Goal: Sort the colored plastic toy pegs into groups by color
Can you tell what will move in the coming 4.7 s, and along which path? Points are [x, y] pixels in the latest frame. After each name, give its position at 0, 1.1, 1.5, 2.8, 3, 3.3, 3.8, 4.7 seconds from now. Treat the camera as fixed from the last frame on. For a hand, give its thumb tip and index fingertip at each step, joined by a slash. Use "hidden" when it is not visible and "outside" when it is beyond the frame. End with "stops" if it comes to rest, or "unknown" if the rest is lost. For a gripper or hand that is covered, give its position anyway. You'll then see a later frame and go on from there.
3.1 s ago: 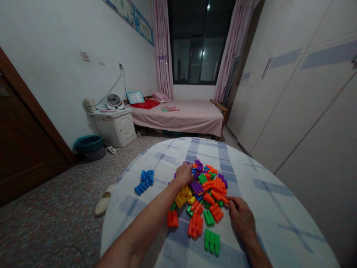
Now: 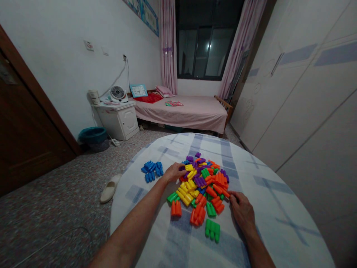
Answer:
bunch of purple peg blocks: [182, 169] [182, 173] [184, 172] [171, 153] stops
purple peg block: [200, 182] [200, 182] [200, 182] [201, 181] [200, 181] [191, 174] [197, 176] [163, 156]
left hand: [186, 172]/[186, 171] [186, 179]/[185, 170] [187, 179]/[189, 170] [205, 189]/[204, 179] [204, 186]/[202, 179] [193, 178]/[192, 173] [199, 183]/[199, 177] [173, 160]/[170, 151]

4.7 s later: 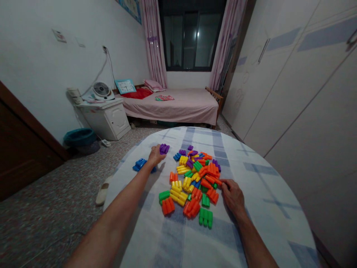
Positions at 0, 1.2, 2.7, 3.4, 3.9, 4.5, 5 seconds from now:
small purple peg blocks: [190, 147] [190, 147] [192, 146] [167, 146] [162, 150] hidden hidden
blue peg block: [177, 157] [177, 157] [177, 157] [177, 157] [175, 158] [187, 174] hidden
left hand: [165, 155]/[161, 146] [184, 153]/[186, 154] [191, 149]/[191, 147] [168, 148]/[169, 143] [174, 162]/[177, 159] [191, 176]/[192, 177] [199, 185]/[196, 178]

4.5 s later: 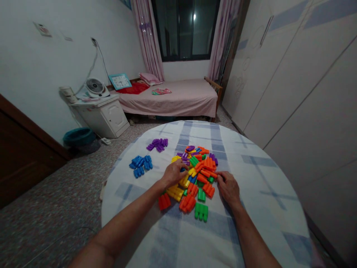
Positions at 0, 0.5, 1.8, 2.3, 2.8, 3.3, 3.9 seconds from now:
blue peg block: [182, 170] hidden hidden [188, 174] [127, 167] [135, 168] [138, 171]
blue peg block: [192, 179] [193, 177] hidden [195, 174] [129, 168] [145, 174] [145, 174]
yellow peg block: hidden hidden hidden [204, 180] [217, 173] [220, 180] [218, 180]
left hand: [188, 172]/[189, 172] [195, 180]/[193, 173] unknown
right hand: [219, 176]/[215, 175] [220, 176]/[214, 175] [222, 176]/[219, 171] [203, 182]/[204, 172] [218, 176]/[218, 167] [226, 175]/[223, 169] [225, 177]/[223, 170]

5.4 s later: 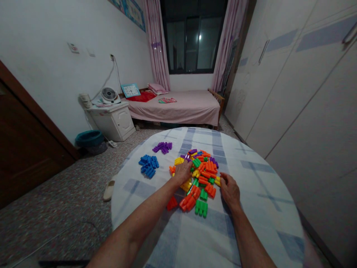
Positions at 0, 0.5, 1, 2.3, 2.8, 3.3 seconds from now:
green peg block: hidden hidden hidden [160, 184] [160, 187] [147, 189]
green peg block: [196, 162] [197, 165] [190, 158] [160, 183] [161, 185] [158, 184]
left hand: [192, 173]/[194, 167] [199, 163]/[197, 164] [194, 162]/[193, 160] [163, 185]/[164, 177] [163, 187]/[164, 181] [153, 170]/[147, 156]

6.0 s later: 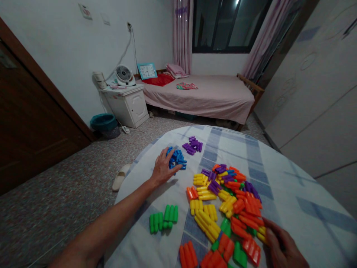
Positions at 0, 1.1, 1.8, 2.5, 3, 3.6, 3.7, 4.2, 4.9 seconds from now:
green peg block: [157, 222] [169, 191] [169, 193] [160, 209] stops
green peg block: [171, 215] [171, 191] [171, 190] [170, 197] stops
green three-peg block: outside outside outside outside outside outside outside [236, 244] [244, 247]
orange three-peg block: [188, 255] [188, 255] [188, 255] [187, 253] hidden hidden hidden [202, 235] [207, 251]
joined orange peg blocks: [219, 255] [219, 255] [219, 255] [216, 241] [214, 231] [217, 219] [218, 226] [216, 225] [213, 224]
left hand: [180, 168]/[175, 153] [177, 188]/[175, 188] [178, 191]/[176, 188] outside [214, 247]/[221, 227] [223, 233]/[217, 196] [228, 257]/[224, 209] [232, 244]/[232, 216] [244, 247]/[239, 231]

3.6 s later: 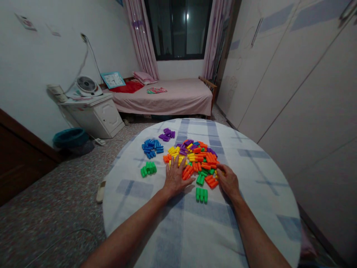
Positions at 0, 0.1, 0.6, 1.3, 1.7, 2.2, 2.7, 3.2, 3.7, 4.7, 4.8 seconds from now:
green three-peg block: [201, 195] [201, 196] [199, 180] [205, 181] [204, 182] [174, 161] [149, 165] [145, 170] stops
joined orange peg blocks: [188, 173] [188, 175] [186, 174] [184, 174] [184, 174] [184, 174] [184, 174] [193, 169] [190, 172] [185, 179] [185, 179]
small green peg block: hidden hidden hidden hidden [191, 164] [191, 164] [191, 164] [193, 164] [195, 162] [168, 144] [173, 143]
left hand: [193, 181]/[186, 159] [197, 192]/[191, 164] [199, 184]/[197, 168] [206, 183]/[204, 177] [205, 186]/[205, 178] [176, 164]/[178, 161] [151, 162]/[149, 158] [196, 168]/[191, 165] [193, 165]/[193, 160] [170, 142]/[171, 144] [177, 142]/[177, 142]

